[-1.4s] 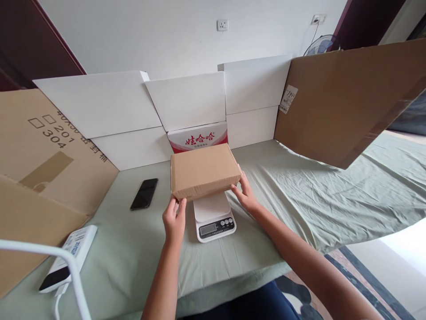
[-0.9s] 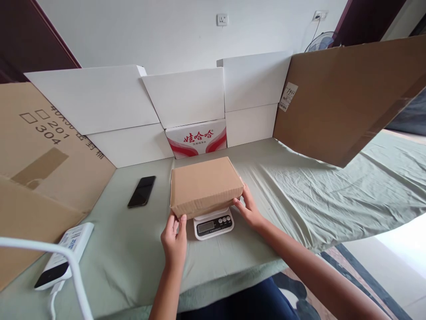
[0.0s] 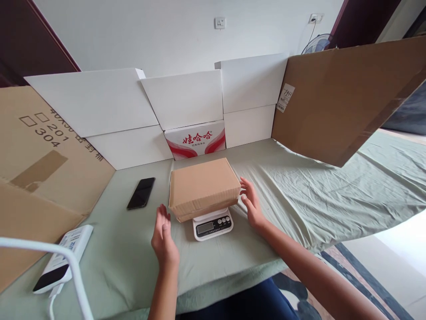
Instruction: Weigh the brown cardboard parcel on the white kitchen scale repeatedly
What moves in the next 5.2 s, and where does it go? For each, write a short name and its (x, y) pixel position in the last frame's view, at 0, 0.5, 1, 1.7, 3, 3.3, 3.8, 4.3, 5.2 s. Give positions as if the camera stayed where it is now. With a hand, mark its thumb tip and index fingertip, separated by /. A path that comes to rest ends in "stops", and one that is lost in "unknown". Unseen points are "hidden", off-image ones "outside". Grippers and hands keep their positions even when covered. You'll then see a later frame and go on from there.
small brown cardboard parcel: (204, 188) (206, 187) (197, 159) (202, 167) (200, 162) (203, 165) (206, 186) stops
left hand: (164, 222)/(157, 207) (178, 220)/(177, 207) (173, 182)/(173, 175) (176, 181)/(177, 176) unknown
right hand: (242, 194)/(240, 179) (235, 201)/(239, 178) (221, 172)/(226, 152) (221, 174)/(225, 158) (219, 171)/(224, 155) (227, 178)/(230, 160) (233, 200)/(240, 179) (232, 200)/(238, 179) (238, 199)/(240, 177)

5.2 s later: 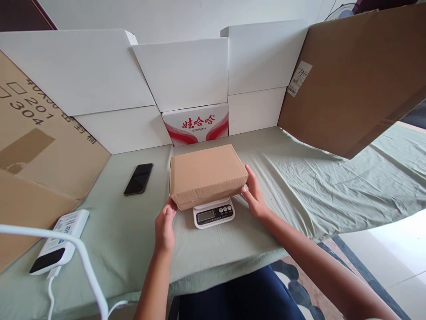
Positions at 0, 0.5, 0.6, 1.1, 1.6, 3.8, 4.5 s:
small brown cardboard parcel: (208, 175) (208, 175) (208, 175) (208, 175) (200, 147) (204, 156) (206, 175)
left hand: (169, 206)/(177, 197) (161, 207)/(165, 192) (157, 208)/(160, 191) (169, 209)/(174, 194) (172, 163)/(176, 160) (170, 186)/(176, 174) (164, 208)/(167, 191)
right hand: (242, 188)/(245, 165) (249, 184)/(254, 163) (252, 182)/(257, 162) (245, 187)/(241, 167) (227, 152)/(229, 135) (235, 172)/(236, 152) (245, 182)/(246, 164)

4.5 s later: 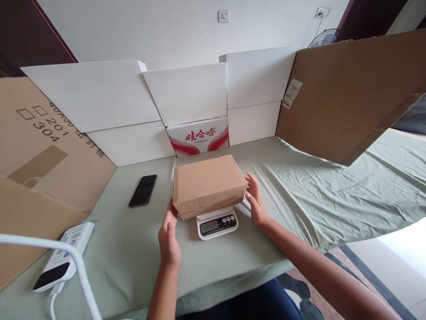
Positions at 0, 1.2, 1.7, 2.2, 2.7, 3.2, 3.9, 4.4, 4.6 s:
small brown cardboard parcel: (209, 185) (209, 185) (209, 185) (202, 160) (203, 165) stops
left hand: (169, 219)/(171, 202) (172, 211)/(179, 199) (175, 213)/(184, 205) (173, 175)/(178, 170) (162, 177)/(169, 172) (149, 181)/(158, 173) (168, 178)/(173, 173) (188, 182)/(183, 175) (187, 181)/(182, 175)
right hand: (246, 192)/(246, 174) (248, 179)/(241, 173) (247, 186)/(238, 173) (227, 161)/(225, 148) (232, 160)/(233, 153) (245, 158)/(243, 155) (229, 167)/(229, 157) (220, 173)/(223, 157) (220, 172)/(223, 156)

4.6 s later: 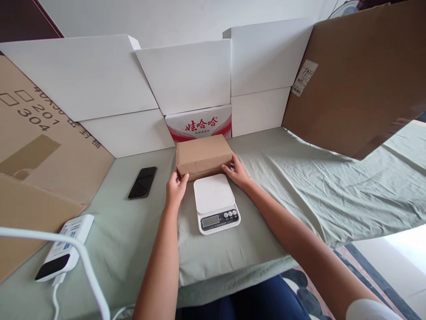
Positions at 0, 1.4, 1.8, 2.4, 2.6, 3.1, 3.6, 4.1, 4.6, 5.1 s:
small brown cardboard parcel: (204, 157) (210, 177) (210, 177) (211, 178) (211, 179) (210, 179) (199, 153) (203, 158) stops
left hand: (188, 174)/(182, 167) (188, 204)/(181, 194) (183, 204)/(178, 192) (181, 204)/(177, 192) (176, 205)/(173, 191) (179, 204)/(178, 192) (177, 169)/(176, 164) (182, 171)/(181, 167) (171, 172)/(170, 167) unknown
right hand: (222, 165)/(226, 148) (237, 192)/(242, 169) (239, 190)/(244, 168) (242, 193)/(244, 171) (246, 191)/(250, 169) (243, 195)/(246, 171) (226, 159)/(227, 144) (227, 159)/(228, 150) (234, 157)/(235, 149) (230, 159)/(229, 151)

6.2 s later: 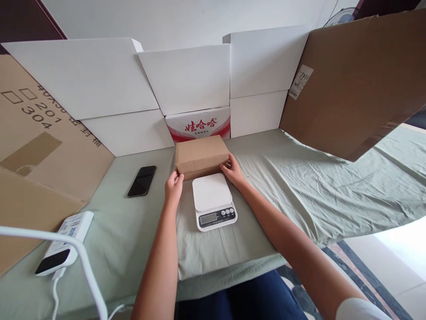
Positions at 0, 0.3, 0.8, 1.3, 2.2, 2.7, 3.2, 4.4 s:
small brown cardboard parcel: (202, 156) (205, 153) (212, 177) (210, 179) (210, 180) (208, 169) (206, 155) (205, 157)
left hand: (183, 174)/(182, 167) (183, 173)/(178, 164) (185, 209)/(182, 195) (184, 208)/(180, 196) (179, 208)/(173, 195) (182, 198)/(175, 186) (186, 177)/(182, 167) (188, 175)/(182, 165)
right hand: (220, 166)/(223, 151) (224, 164)/(230, 148) (240, 196)/(246, 175) (238, 197)/(244, 177) (250, 190)/(250, 175) (240, 184)/(242, 163) (227, 163)/(231, 151) (228, 165)/(227, 153)

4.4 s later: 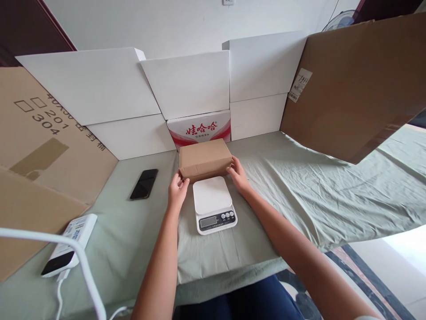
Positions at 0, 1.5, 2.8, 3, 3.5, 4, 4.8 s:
small brown cardboard parcel: (205, 160) (211, 180) (211, 181) (211, 179) (203, 153) (203, 160) (204, 161)
left hand: (189, 178)/(183, 168) (189, 211)/(187, 206) (185, 210)/(178, 198) (187, 209)/(184, 200) (185, 173)/(181, 168) (182, 175)/(177, 168) (185, 176)/(181, 168)
right hand: (228, 168)/(227, 156) (241, 196)/(244, 177) (242, 193)/(245, 175) (242, 194)/(244, 175) (225, 161)/(229, 148) (229, 164)/(237, 149) (227, 166)/(230, 152)

